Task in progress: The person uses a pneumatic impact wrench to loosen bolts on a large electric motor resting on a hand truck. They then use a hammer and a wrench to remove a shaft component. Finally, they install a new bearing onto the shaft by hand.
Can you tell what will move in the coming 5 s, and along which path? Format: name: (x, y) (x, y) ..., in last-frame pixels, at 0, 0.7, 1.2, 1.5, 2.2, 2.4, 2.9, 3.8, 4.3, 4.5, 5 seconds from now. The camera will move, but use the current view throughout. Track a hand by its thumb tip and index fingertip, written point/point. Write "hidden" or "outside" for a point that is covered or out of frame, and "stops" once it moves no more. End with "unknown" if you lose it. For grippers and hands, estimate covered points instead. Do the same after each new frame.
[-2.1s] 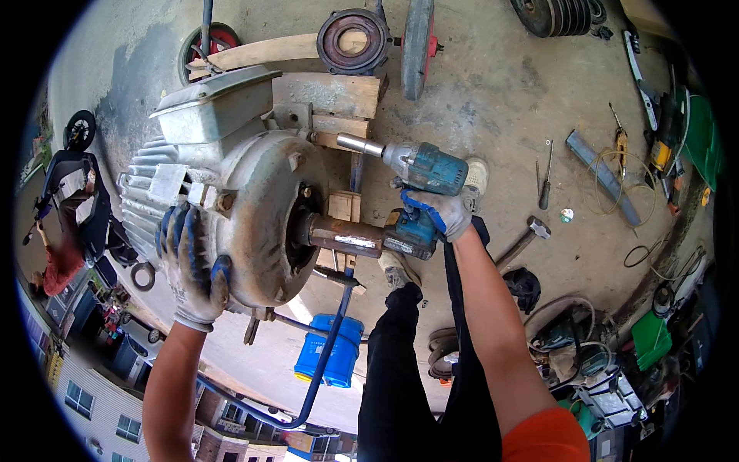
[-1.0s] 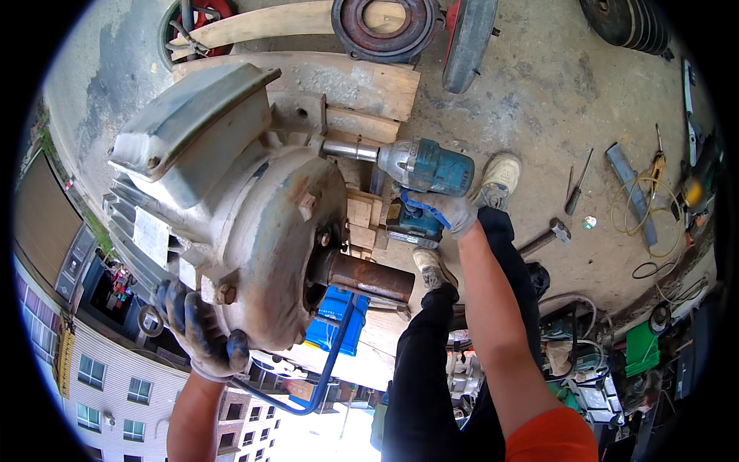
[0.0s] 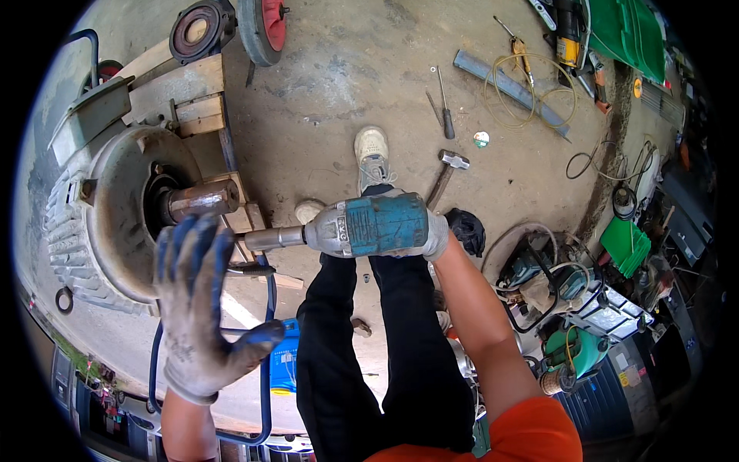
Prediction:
teal cordless impact wrench: (372, 226) (444, 154) (435, 145) (431, 161) stops
long steel socket: (273, 239) (268, 287) (272, 304) (275, 317) (289, 363) (302, 358) (275, 360) (217, 275) (224, 272) (241, 257) (251, 248)
ratchet wrench with dark grip: (247, 270) (247, 270) (237, 277) (259, 326) (319, 354) (315, 367) (280, 382) (244, 305) (242, 317) (253, 300) (265, 290)
left hand: (284, 329)/(223, 231) (282, 282)/(273, 282) (237, 266)/(242, 269) (262, 327)/(267, 316) (308, 369)/(302, 346) (319, 372)/(309, 350) (289, 370)/(279, 360) (103, 241)/(70, 215) (229, 346)/(212, 320) (294, 324)/(263, 292) (294, 289)/(286, 259)
right hand: (377, 229)/(352, 209) (432, 150)/(432, 148) (429, 177)/(434, 169) (330, 264)/(326, 253) (343, 340)/(313, 300) (342, 356)/(312, 319) (310, 374)/(290, 334) (242, 293)/(242, 284) (251, 306)/(255, 292) (253, 296)/(260, 282) (248, 300)/(263, 289)

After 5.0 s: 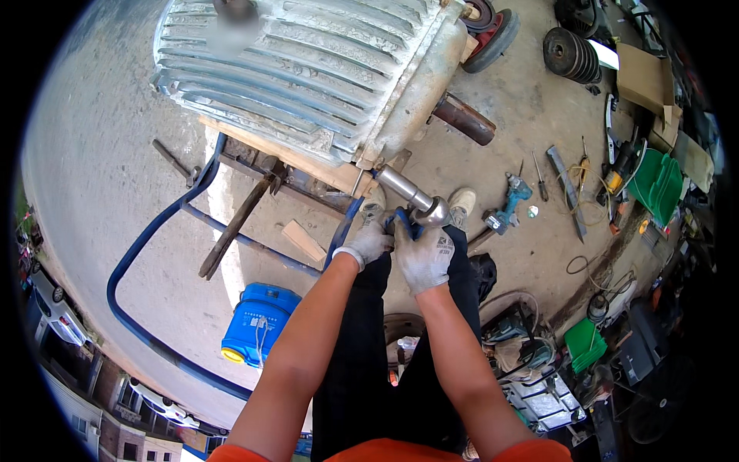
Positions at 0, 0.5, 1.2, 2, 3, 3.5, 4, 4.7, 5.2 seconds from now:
long steel socket: (396, 182) (397, 171) (396, 176) (375, 186) (441, 195) (489, 107) (465, 55) (455, 48) (448, 55)
ratchet wrench with dark grip: (416, 219) (408, 215) (416, 216) (399, 224) (461, 233) (557, 146) (496, 72) (477, 92) (455, 98)
left hand: (391, 243)/(392, 214) (394, 257)/(384, 247) (402, 236)/(394, 221) (400, 255)/(387, 250) (430, 261)/(415, 236) (506, 134)/(493, 125) (376, 14)/outside (370, 19)/outside (376, 15)/outside
right hand: (398, 219)/(408, 219) (395, 221)/(400, 221) (407, 218)/(418, 222) (385, 208)/(389, 201) (441, 230)/(442, 241) (600, 130)/(581, 122) (489, 63)/(489, 65) (466, 103)/(478, 86) (438, 117)/(445, 93)

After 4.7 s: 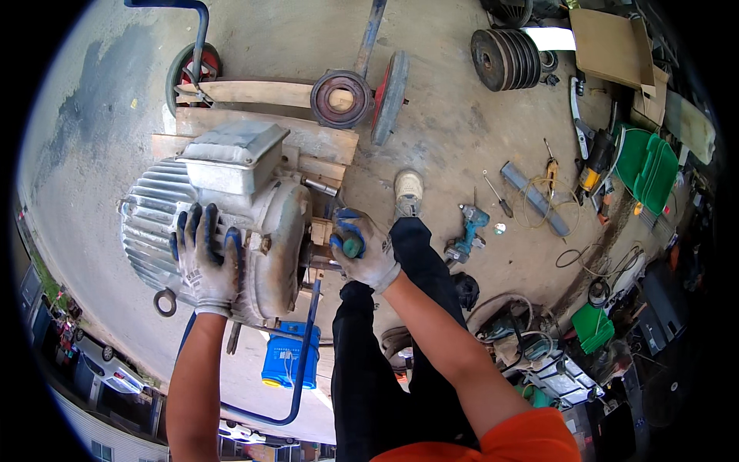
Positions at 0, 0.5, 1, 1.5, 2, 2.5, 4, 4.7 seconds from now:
ratchet wrench with dark grip: (345, 228) (336, 227) (336, 226) (349, 181) (356, 165) (353, 160) (345, 164) (355, 156)
left hand: (229, 236)/(208, 206) (231, 227)/(209, 199) (234, 230)/(210, 202) (240, 233)/(215, 201) (245, 229)/(216, 196) (248, 236)/(219, 202) (250, 227)/(219, 196) (251, 227)/(221, 198)
right hand: (336, 245)/(344, 221) (322, 255)/(325, 228) (315, 239)/(321, 226) (328, 172)/(332, 173) (344, 124)/(350, 125) (354, 113)/(353, 120) (353, 123)/(353, 129) (367, 105)/(368, 112)

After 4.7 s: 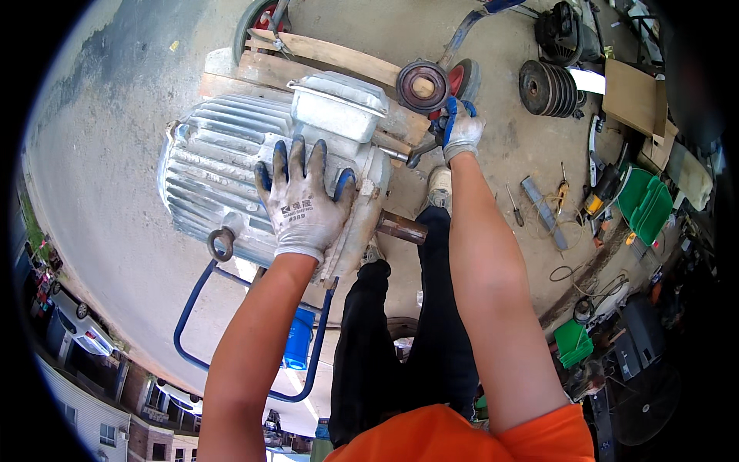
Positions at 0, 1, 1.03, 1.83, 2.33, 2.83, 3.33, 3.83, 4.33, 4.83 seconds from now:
long steel socket: (393, 152) (400, 204) (394, 207) (388, 210) (387, 198) (388, 186) (398, 177) (401, 176) (402, 167) (394, 176)
ratchet wrench with dark grip: (428, 141) (486, 212) (481, 213) (473, 220) (473, 210) (484, 169) (485, 152) (482, 144) (477, 136) (487, 163)
left hand: (344, 179)/(315, 144) (361, 227)/(349, 211) (374, 232)/(368, 221) (413, 194)/(428, 192) (418, 181)/(425, 185) (406, 162)/(419, 172) (418, 162)/(431, 165) (419, 165)/(433, 170) (420, 159)/(434, 164) (420, 153)/(431, 158)
right hand: (449, 100)/(448, 106) (563, 170)/(550, 185) (559, 170)/(547, 183) (533, 193)/(523, 207) (533, 180)/(526, 178) (518, 147)/(520, 134) (519, 124)/(519, 112) (507, 119)/(508, 107) (499, 115)/(498, 98) (519, 157)/(519, 143)

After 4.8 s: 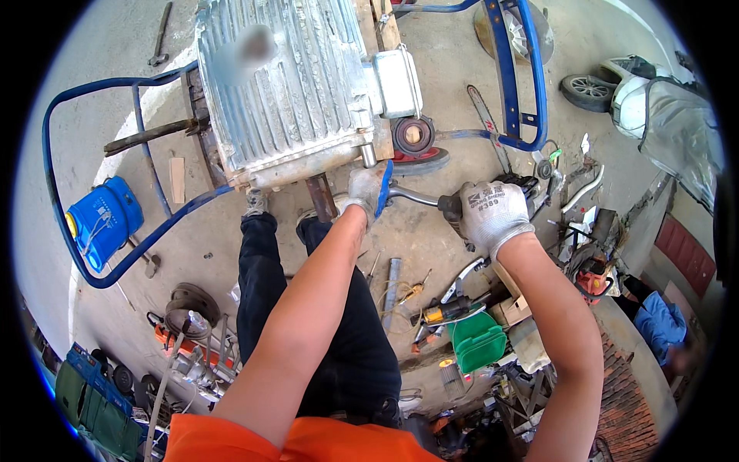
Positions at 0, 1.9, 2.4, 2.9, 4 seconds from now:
long steel socket: (368, 155) (275, 161) (268, 137) (275, 163) (270, 144)
ratchet wrench with dark grip: (435, 201) (259, 199) (248, 177) (248, 200) (248, 180)
left hand: (389, 161)/(389, 172) (268, 48)/(300, 48) (250, 16)/outside (268, 76)/(299, 79) (287, 134)/(320, 104)
right hand: (471, 206)/(474, 201) (242, 202)/(238, 209) (234, 180)/(232, 183) (233, 197)/(227, 205) (236, 180)/(231, 185)

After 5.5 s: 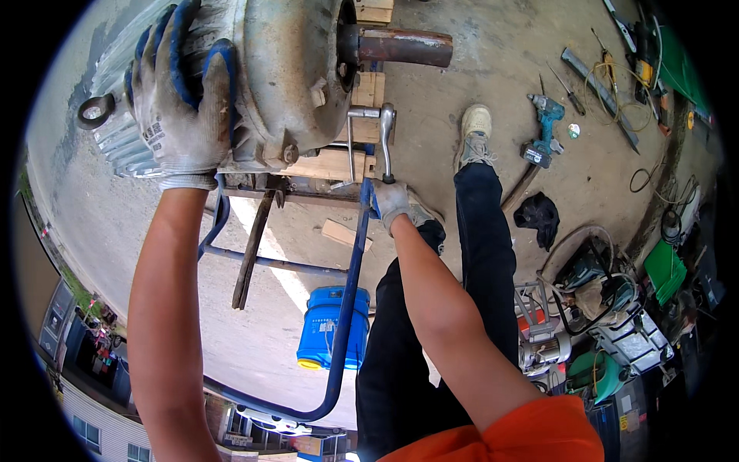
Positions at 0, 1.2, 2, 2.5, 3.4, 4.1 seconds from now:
long steel socket: (363, 112) (360, 111) (367, 115) (416, 103) (536, 12) hidden
ratchet wrench with dark grip: (387, 161) (385, 165) (390, 166) (434, 162) (537, 32) hidden
left hand: (225, 48)/(196, 2) (239, 47)/outside (242, 51)/(202, 2) (210, 61)/(180, 16) (323, 90)/(333, 87) (334, 81)/(356, 74)
right hand: (375, 177)/(377, 189) (376, 185)/(376, 192) (368, 190)/(367, 199) (406, 173)/(404, 183) (359, 25)/(360, 4) (364, 13)/outside

